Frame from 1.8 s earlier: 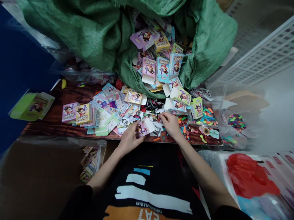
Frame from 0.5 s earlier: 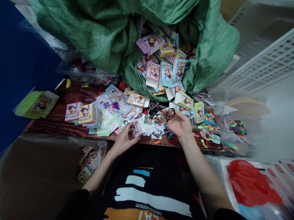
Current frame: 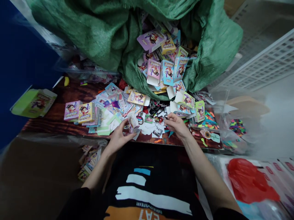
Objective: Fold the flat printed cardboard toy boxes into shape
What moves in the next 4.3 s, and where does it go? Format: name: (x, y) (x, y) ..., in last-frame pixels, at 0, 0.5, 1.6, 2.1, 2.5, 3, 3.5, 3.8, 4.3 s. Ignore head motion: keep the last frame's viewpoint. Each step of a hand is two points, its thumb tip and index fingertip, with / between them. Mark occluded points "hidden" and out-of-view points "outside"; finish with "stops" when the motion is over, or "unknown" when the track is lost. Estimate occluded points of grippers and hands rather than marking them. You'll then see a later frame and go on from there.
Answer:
purple cartoon toy box: (131, 125) (139, 127) (142, 128) (144, 128) (143, 127) (146, 127) stops
left hand: (136, 133)/(130, 119) (142, 135)/(138, 120) (142, 134)/(141, 120) (144, 132)/(143, 119) (143, 131)/(140, 118) (142, 133)/(144, 119) (145, 130)/(142, 118) (144, 131)/(142, 119) (147, 130)/(142, 119)
right hand: (164, 120)/(168, 119) (154, 111)/(152, 110) (149, 125)/(144, 125) (150, 121)/(144, 124) (153, 127)/(150, 126) (151, 133)/(150, 136) (157, 129)/(157, 128) (157, 128)/(154, 131) (151, 128)/(148, 122)

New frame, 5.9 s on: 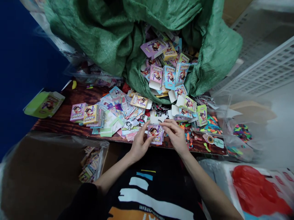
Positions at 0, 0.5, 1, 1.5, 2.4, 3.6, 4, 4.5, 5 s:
left hand: (154, 136)/(149, 121) (154, 136)/(150, 120) (152, 134)/(157, 122) (153, 135)/(155, 121) (153, 132)/(158, 121) (152, 134)/(160, 127) (153, 134)/(156, 126) (156, 135)/(158, 123) (155, 136)/(156, 127)
right hand: (163, 126)/(159, 125) (165, 128)/(167, 124) (168, 126)/(165, 123) (162, 127)/(161, 128) (164, 126)/(164, 128) (161, 126)/(159, 130) (164, 127)/(161, 129) (165, 127)/(163, 128) (166, 128)/(164, 122)

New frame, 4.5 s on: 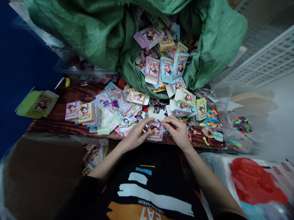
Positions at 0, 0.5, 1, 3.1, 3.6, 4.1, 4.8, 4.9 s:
purple cartoon toy box: (155, 131) (155, 133) (155, 134) (82, 109) (82, 110) (79, 111) (74, 112) (73, 111)
stack of pink toy boxes: (73, 110) (73, 110) (73, 110) (73, 110) (70, 109) (42, 117) (59, 115) (58, 116)
stack of closed yellow toy boxes: (86, 112) (86, 112) (86, 112) (86, 112) (84, 120) (81, 121) (76, 123) (76, 122)
left hand: (153, 132)/(155, 120) (152, 133)/(153, 123) (153, 135)/(154, 119) (59, 105)/(54, 103) (63, 107)/(73, 111) (45, 121)/(50, 114) (51, 118)/(65, 115) (51, 119)/(64, 114)
right hand: (162, 123)/(160, 125) (163, 124)/(161, 118) (157, 126)/(158, 126) (122, 125)/(122, 122) (79, 113)/(87, 114) unknown

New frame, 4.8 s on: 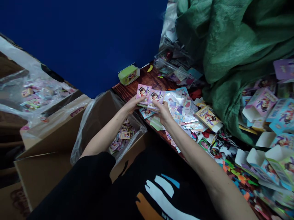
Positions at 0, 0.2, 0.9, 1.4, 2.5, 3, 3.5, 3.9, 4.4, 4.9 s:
yellow toy box with open flap: (208, 118) (208, 118) (208, 118) (208, 118) (197, 129) (183, 126) (151, 117) (169, 120) (170, 116) (176, 116)
pale green printed card: hidden hidden hidden hidden hidden hidden (176, 127) (176, 127) (181, 132) (196, 123)
small dark green packet: hidden hidden (203, 144) (203, 144) (203, 144) (202, 146) (203, 142) (199, 143) (179, 127) (193, 124)
left hand: (147, 96)/(148, 96) (148, 96)/(148, 95) (115, 125)/(110, 122) (164, 123)/(161, 117) (209, 144)/(205, 127) (194, 139)/(190, 123) (160, 119)/(155, 117) (176, 121)/(175, 117) (176, 117)/(177, 116) (185, 121)/(183, 119)
right hand: (152, 100)/(158, 101) (153, 99)/(159, 99) (139, 117)/(139, 116) (177, 141)/(172, 138) (230, 162)/(223, 159) (213, 147)/(212, 148) (210, 143)/(211, 145) (209, 145)/(209, 143) (186, 127)/(183, 126) (200, 124)/(204, 127)

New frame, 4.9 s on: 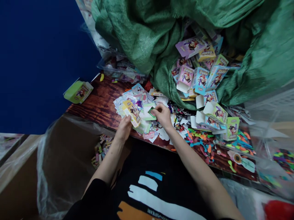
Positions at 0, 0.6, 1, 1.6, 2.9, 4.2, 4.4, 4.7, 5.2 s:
yellow toy box with open flap: (131, 113) (160, 128) (159, 126) (169, 120) (166, 132) (162, 130) (162, 129) (157, 126) (159, 126)
pale green printed card: (147, 111) (172, 122) (183, 125) hidden hidden hidden hidden hidden hidden
small dark green packet: (152, 112) (169, 120) (178, 124) hidden hidden hidden hidden hidden hidden
left hand: (131, 115)/(136, 112) (164, 137)/(164, 125) (164, 134)/(162, 120) (173, 129)/(171, 114) (172, 140)/(169, 125) (168, 140)/(163, 126) (167, 138)/(163, 125) (163, 134)/(158, 122) (164, 136)/(159, 122)
right hand: (153, 111)/(155, 112) (170, 123)/(171, 118) (184, 121)/(186, 126) (182, 120)/(179, 122) (206, 135)/(205, 136) (183, 119)/(178, 120) (179, 113)/(174, 113) (192, 108)/(192, 112) (169, 118)/(171, 117)

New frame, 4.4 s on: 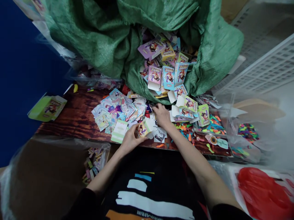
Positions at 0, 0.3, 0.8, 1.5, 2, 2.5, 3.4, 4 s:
yellow toy box with open flap: (143, 129) (137, 126) (138, 126) (141, 131) (139, 131) (143, 129) (143, 129) (145, 130)
left hand: (146, 137)/(141, 125) (141, 134)/(137, 123) (142, 135)/(137, 123) (144, 137)/(140, 125) (143, 137)/(138, 126) (142, 134)/(140, 123) (143, 134)/(140, 122) (144, 135)/(143, 123)
right hand: (156, 111)/(151, 111) (161, 104)/(162, 108) (147, 117)/(148, 116) (146, 127)/(145, 131) (144, 119)/(143, 121) (148, 126)/(142, 127) (150, 135)/(152, 141) (159, 149)/(164, 153)

